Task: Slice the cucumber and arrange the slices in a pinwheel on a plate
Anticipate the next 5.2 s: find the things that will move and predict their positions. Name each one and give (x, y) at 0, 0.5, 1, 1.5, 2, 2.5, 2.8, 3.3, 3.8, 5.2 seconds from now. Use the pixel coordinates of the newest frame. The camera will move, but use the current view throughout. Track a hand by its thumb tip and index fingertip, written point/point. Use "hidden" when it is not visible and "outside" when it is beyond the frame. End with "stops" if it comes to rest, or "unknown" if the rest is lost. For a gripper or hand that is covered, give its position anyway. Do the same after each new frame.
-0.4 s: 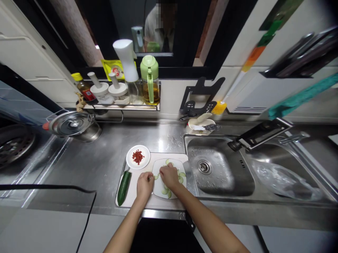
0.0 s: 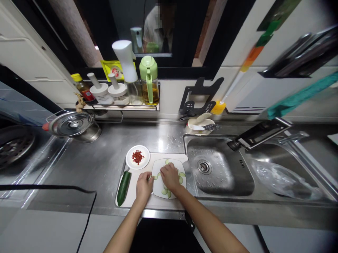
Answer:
small stack of cucumber slices: (146, 175) (146, 175) (146, 175) (146, 176) (148, 176) (151, 179) (155, 179) (158, 183) (158, 177) (158, 173)
left hand: (152, 176)/(152, 175) (157, 185)/(159, 179) (157, 185)/(159, 179) (144, 177)/(143, 173) (145, 175)/(146, 176) (149, 180)/(151, 179) (154, 178)/(154, 177) (158, 178)/(158, 181) (157, 175)/(156, 174) (156, 170)/(158, 171)
right hand: (161, 172)/(161, 173) (164, 183)/(160, 177) (164, 184)/(160, 177) (165, 186)/(163, 180) (165, 190)/(162, 184) (159, 181)/(154, 176) (159, 179)/(157, 181) (160, 186)/(158, 186) (163, 180)/(160, 179) (162, 177)/(160, 178)

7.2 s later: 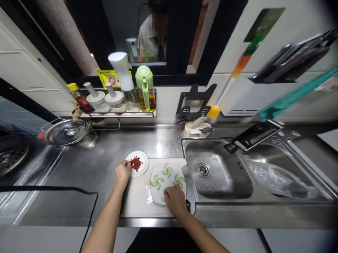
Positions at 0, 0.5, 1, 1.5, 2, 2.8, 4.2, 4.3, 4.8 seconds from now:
red chili piece: (131, 164) (153, 178) (157, 183) stops
red chili piece: hidden hidden hidden hidden hidden (132, 167) (145, 165) (156, 167) (168, 171)
left hand: (129, 162)/(130, 162) (151, 180)/(152, 179) (156, 184)/(157, 185) (155, 184)/(157, 185) (155, 184)/(157, 184) (132, 169)/(133, 168) (143, 165)/(144, 166) (154, 168)/(155, 169) (166, 171)/(167, 173)
right hand: (166, 192)/(165, 195) (167, 190)/(165, 192) (163, 188)/(159, 184) (161, 187)/(157, 182) (162, 186)/(158, 182) (164, 187)/(160, 183) (171, 186)/(168, 183) (173, 184)/(169, 180) (172, 178)/(169, 172)

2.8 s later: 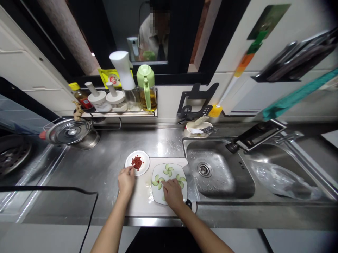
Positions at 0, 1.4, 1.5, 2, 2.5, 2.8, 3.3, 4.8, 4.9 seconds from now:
red chili piece: (133, 167) (147, 164) (158, 167) (170, 171) stops
left hand: (133, 169)/(134, 167) (144, 165)/(145, 166) (155, 168)/(156, 168) (168, 170)/(168, 173) (168, 170)/(168, 172) (168, 170)/(169, 171) (164, 170)/(166, 170) (133, 161)/(134, 159) (133, 162)/(134, 160)
right hand: (165, 186)/(161, 183) (173, 185)/(169, 182) (174, 183)/(171, 180) (174, 178)/(170, 171) (172, 177)/(169, 172) (173, 177)/(170, 172) (173, 177)/(170, 171) (173, 183)/(170, 179) (173, 183)/(170, 179)

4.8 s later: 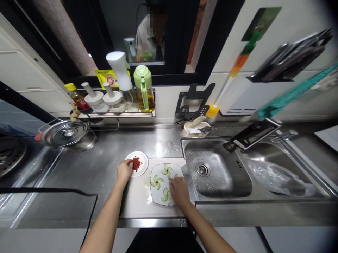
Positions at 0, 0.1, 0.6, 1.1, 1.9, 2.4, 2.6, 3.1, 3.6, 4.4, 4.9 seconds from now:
red chili piece: (133, 162) (133, 162) (133, 164) (133, 164) (179, 180) (179, 181) (179, 180) (179, 179) (179, 179) (179, 180) (181, 181)
left hand: (131, 162)/(133, 160) (131, 163)/(133, 161) (132, 165)/(133, 164) (134, 165)/(135, 164) (176, 181)/(179, 180) (177, 182)/(178, 178) (177, 182)/(178, 178) (177, 182)/(178, 178) (177, 183)/(179, 179) (176, 180)/(175, 183) (178, 181)/(179, 185)
right hand: (171, 183)/(169, 179) (171, 183)/(169, 179) (170, 184)/(168, 180) (172, 183)/(169, 180) (186, 185)/(182, 182) (183, 183)/(179, 180) stops

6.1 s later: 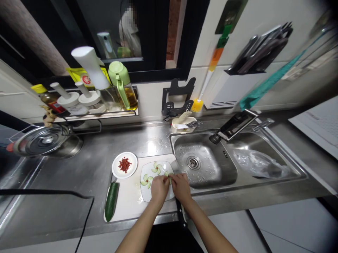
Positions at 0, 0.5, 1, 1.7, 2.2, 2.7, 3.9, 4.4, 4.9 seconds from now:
red chili piece: hidden hidden (119, 168) (119, 165) (150, 186) (158, 192) stops
left hand: (167, 178)/(168, 180) (151, 177)/(153, 177) (118, 167)/(118, 167) (118, 165)/(119, 166) (148, 187)/(150, 188) (157, 192)/(158, 194) (156, 194)/(158, 195) stops
right hand: (173, 178)/(169, 176) (174, 178)/(170, 174) (168, 180)/(163, 178) (168, 182)/(163, 179) (167, 186)/(164, 183) (163, 194)/(160, 194) stops

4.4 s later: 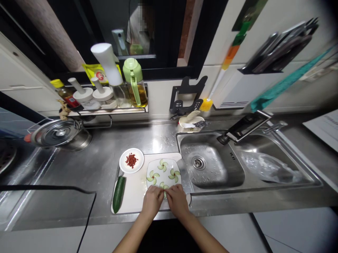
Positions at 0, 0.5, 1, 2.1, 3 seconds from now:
left hand: (162, 191)/(164, 192) (162, 192)/(163, 191) (149, 186)/(149, 182) (152, 187)/(150, 182) (145, 188)/(142, 181)
right hand: (168, 193)/(164, 192) (169, 193)/(165, 191) (179, 187)/(175, 182) (182, 181)/(179, 178) (175, 180)/(178, 175)

